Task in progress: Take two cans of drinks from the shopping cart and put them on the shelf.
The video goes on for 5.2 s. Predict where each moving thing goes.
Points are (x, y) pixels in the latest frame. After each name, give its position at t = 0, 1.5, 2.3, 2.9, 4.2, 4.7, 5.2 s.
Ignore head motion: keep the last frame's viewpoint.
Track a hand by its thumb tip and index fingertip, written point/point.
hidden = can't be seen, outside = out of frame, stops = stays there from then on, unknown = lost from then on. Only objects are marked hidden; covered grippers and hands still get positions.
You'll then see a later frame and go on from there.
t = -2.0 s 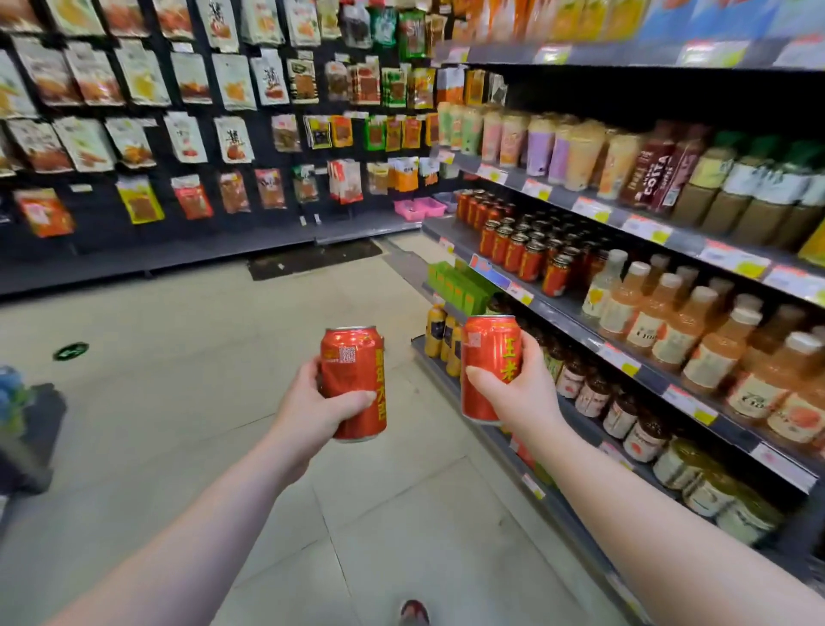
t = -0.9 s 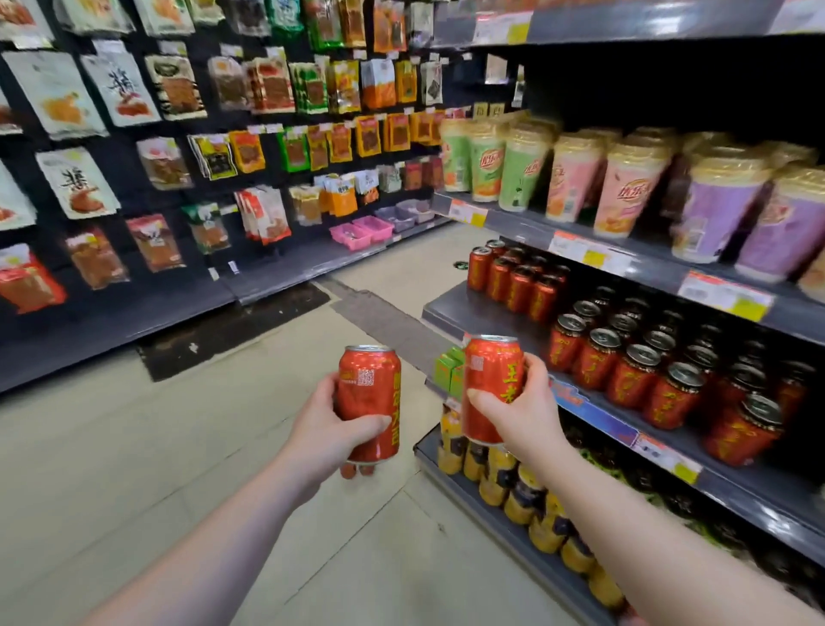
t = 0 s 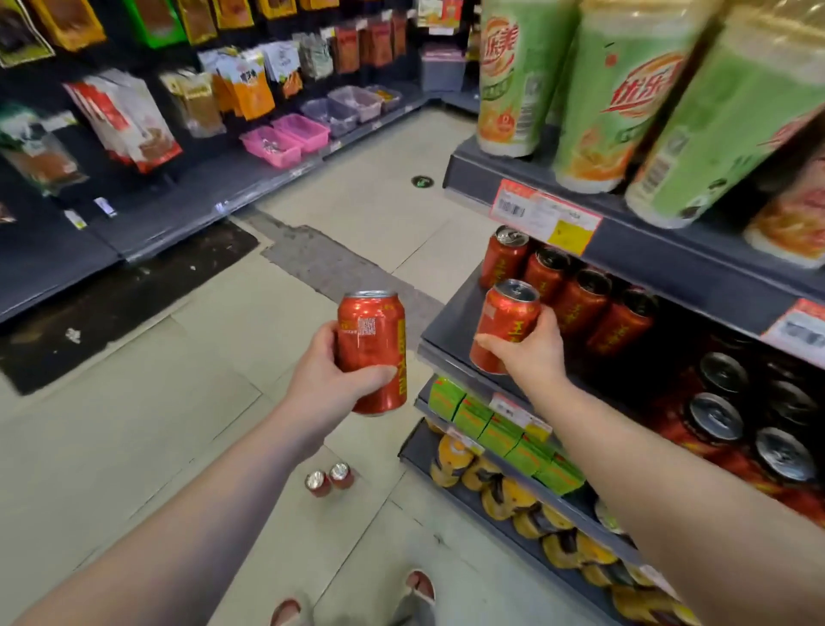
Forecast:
red herbal tea can: (504, 327) (482, 282) (482, 282) (482, 282) (482, 282) (482, 282) hidden
red herbal tea can: (371, 351) (491, 322) (521, 325) (523, 314) (520, 309) (520, 309) hidden
left hand: (395, 373)/(363, 323) (496, 349)/(491, 298) (479, 355)/(480, 327) (456, 365)/(464, 341) (462, 369)/(478, 333) (581, 596)/(616, 535) unknown
right hand: (475, 336)/(519, 308) (550, 353)/(571, 338) (504, 321)/(558, 297) (515, 314)/(549, 281) (519, 389)/(550, 369) outside unknown

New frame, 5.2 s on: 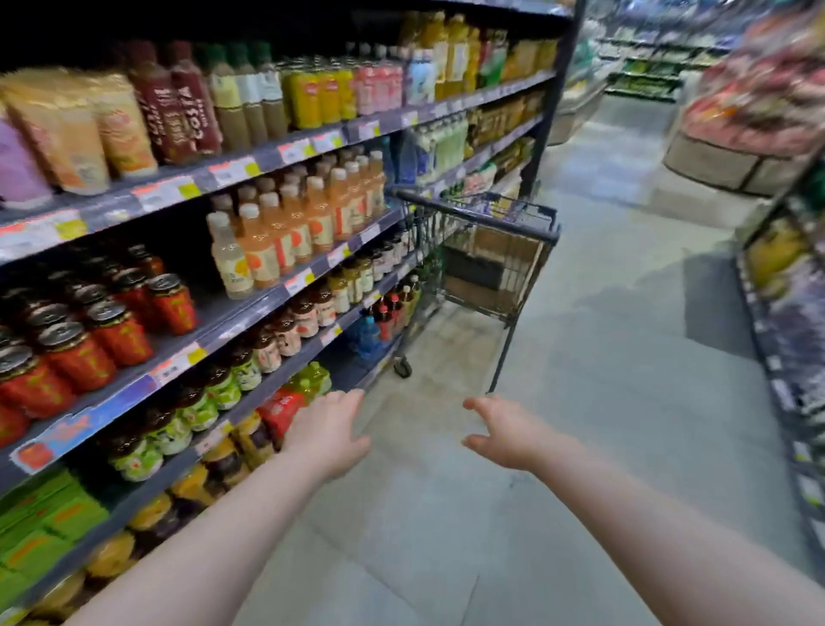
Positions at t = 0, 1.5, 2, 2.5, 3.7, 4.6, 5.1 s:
red herbal tea can: hidden (480, 264) (480, 264) (480, 264) (480, 265) (485, 229) (492, 189)
red herbal tea can: hidden (475, 269) (475, 269) (475, 269) (471, 274) (478, 250) (494, 210)
left hand: (373, 432)/(363, 400) (613, 235)/(604, 223) (564, 216)/(551, 211) (509, 215)/(495, 213) (480, 270)/(460, 277) (481, 244)/(470, 250) (494, 202)/(485, 210)
right hand: (459, 435)/(463, 399) (665, 244)/(662, 237) (604, 208)/(596, 204) (538, 202)/(529, 200) (479, 270)/(476, 267) (484, 235)/(481, 230) (494, 194)/(483, 189)

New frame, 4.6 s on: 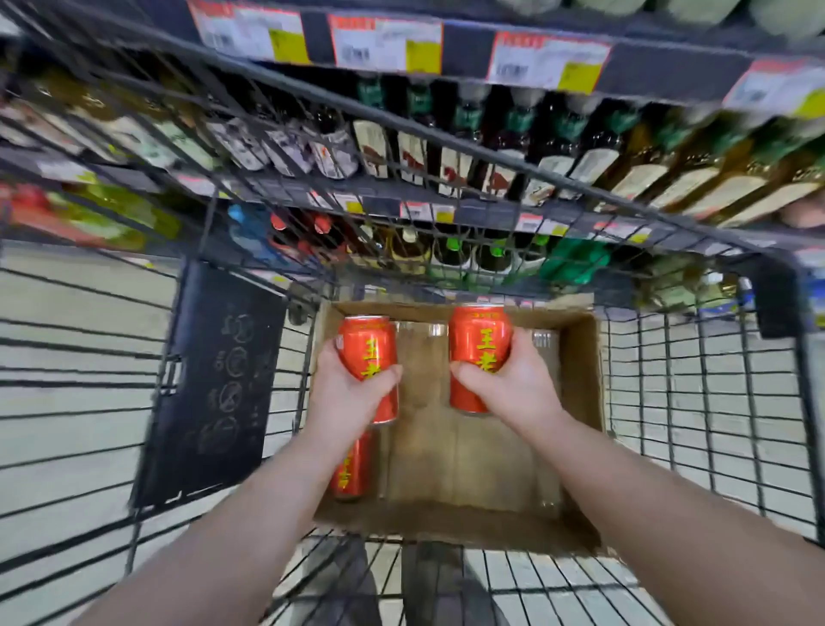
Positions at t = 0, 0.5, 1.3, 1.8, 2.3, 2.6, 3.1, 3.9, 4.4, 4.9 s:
red herbal tea can: (478, 358) (267, 361) hidden hidden hidden hidden hidden outside outside outside
red herbal tea can: (370, 368) outside hidden hidden hidden hidden hidden outside outside outside
left hand: (401, 370)/(359, 343) (49, 441)/outside unknown
right hand: (451, 364)/(485, 344) (208, 396)/(278, 285) unknown

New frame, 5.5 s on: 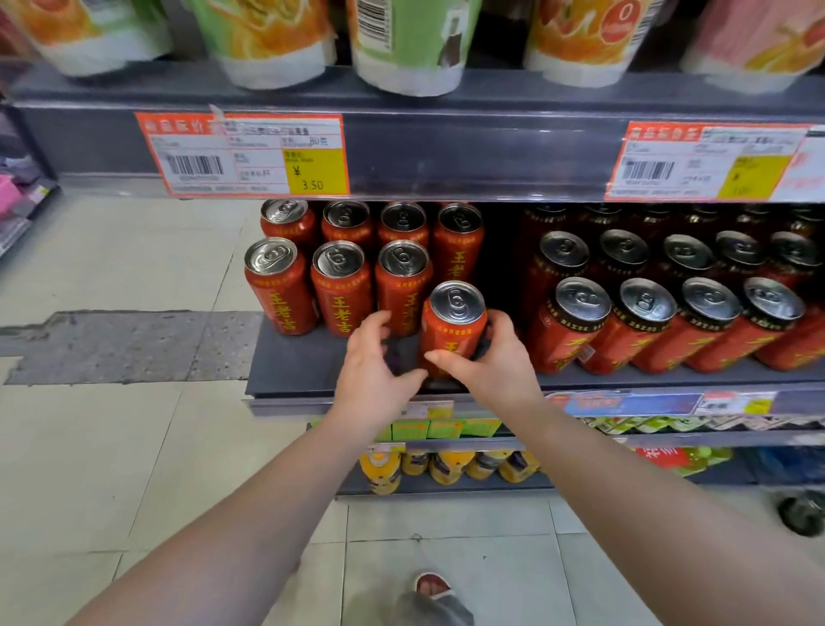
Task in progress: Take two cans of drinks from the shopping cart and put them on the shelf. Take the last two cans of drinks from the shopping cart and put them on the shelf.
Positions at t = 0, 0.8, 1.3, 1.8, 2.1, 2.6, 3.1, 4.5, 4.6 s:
red herbal tea can: (451, 330) (462, 287) (462, 297) (462, 297) hidden hidden hidden hidden hidden
left hand: (426, 368)/(390, 310) (372, 361)/(341, 321) (426, 471)/(402, 367) outside unknown
right hand: (427, 353)/(473, 310) (445, 309)/(493, 273) (492, 461)/(533, 390) outside unknown

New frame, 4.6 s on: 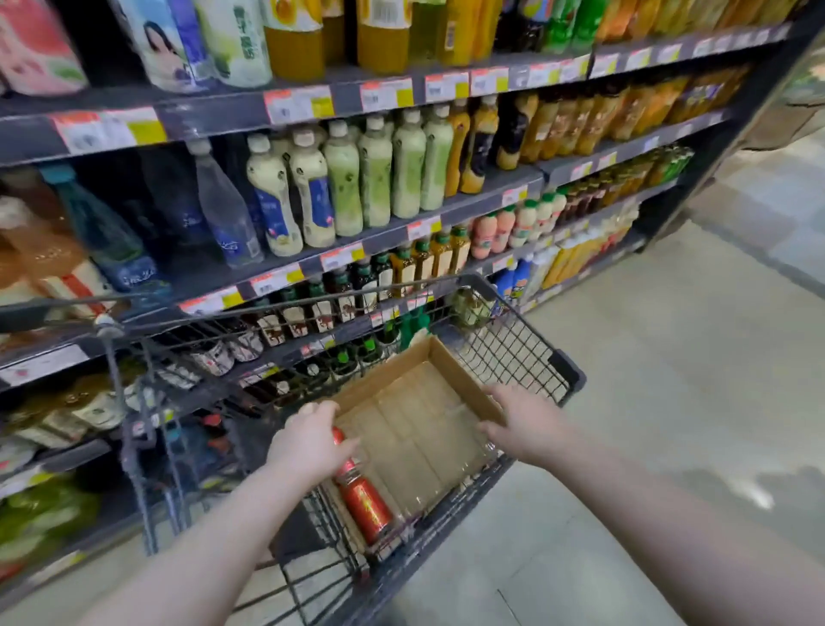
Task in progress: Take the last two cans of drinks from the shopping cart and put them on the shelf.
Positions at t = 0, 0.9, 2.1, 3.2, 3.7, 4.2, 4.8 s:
red herbal tea can: (367, 509) (368, 503) (418, 420) (342, 342) outside hidden hidden
red herbal tea can: (342, 457) (342, 457) (348, 447) (276, 397) hidden hidden hidden
left hand: (362, 436)/(337, 402) (338, 460)/(327, 442) (372, 445)/(341, 459) (319, 384)/(269, 407) unknown
right hand: (480, 423)/(480, 385) (366, 512)/(373, 488) (410, 433)/(418, 410) (322, 357)/(324, 318) outside unknown

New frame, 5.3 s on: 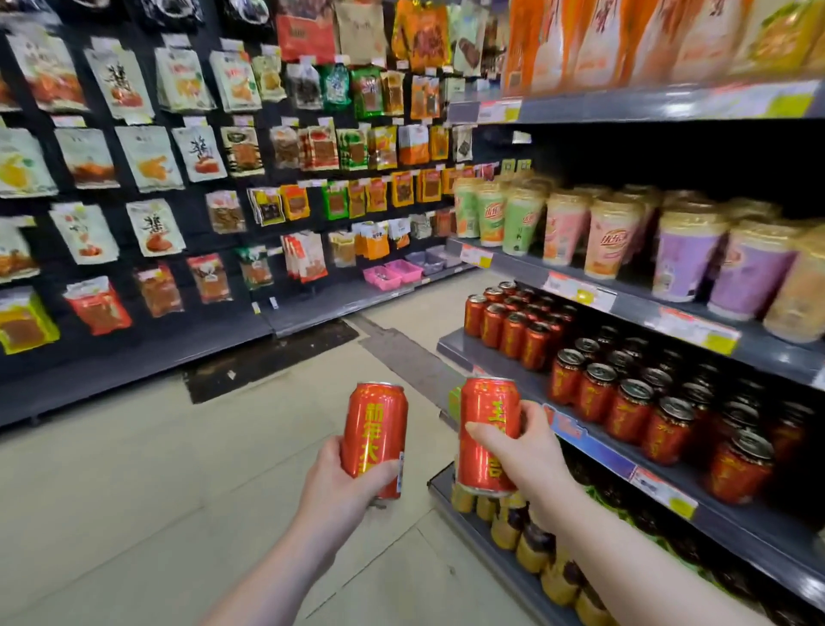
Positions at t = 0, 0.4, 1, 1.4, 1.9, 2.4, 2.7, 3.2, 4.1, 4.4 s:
red herbal tea can: (489, 434) (448, 363) (465, 321) (465, 326) stops
red herbal tea can: (374, 441) (367, 346) (390, 298) (393, 285) (401, 284) (449, 311) (483, 329) (495, 343) (481, 333) (479, 334)
left hand: (403, 463)/(368, 437) (381, 357)/(364, 344) (398, 302)/(387, 299) (397, 289)/(392, 286) (399, 290)/(402, 285) (450, 320)/(449, 310) (484, 343)/(478, 326) (493, 359)/(486, 336) (462, 326)/(467, 306) (460, 325)/(468, 307)
right hand: (465, 423)/(502, 399) (427, 346)/(468, 336) (447, 316)/(478, 309) (448, 324)/(480, 315) (447, 327)/(477, 319) (491, 344)/(514, 340) (509, 361)/(525, 353) (492, 340)/(508, 327) (472, 337)/(496, 318) (475, 337)/(493, 317)

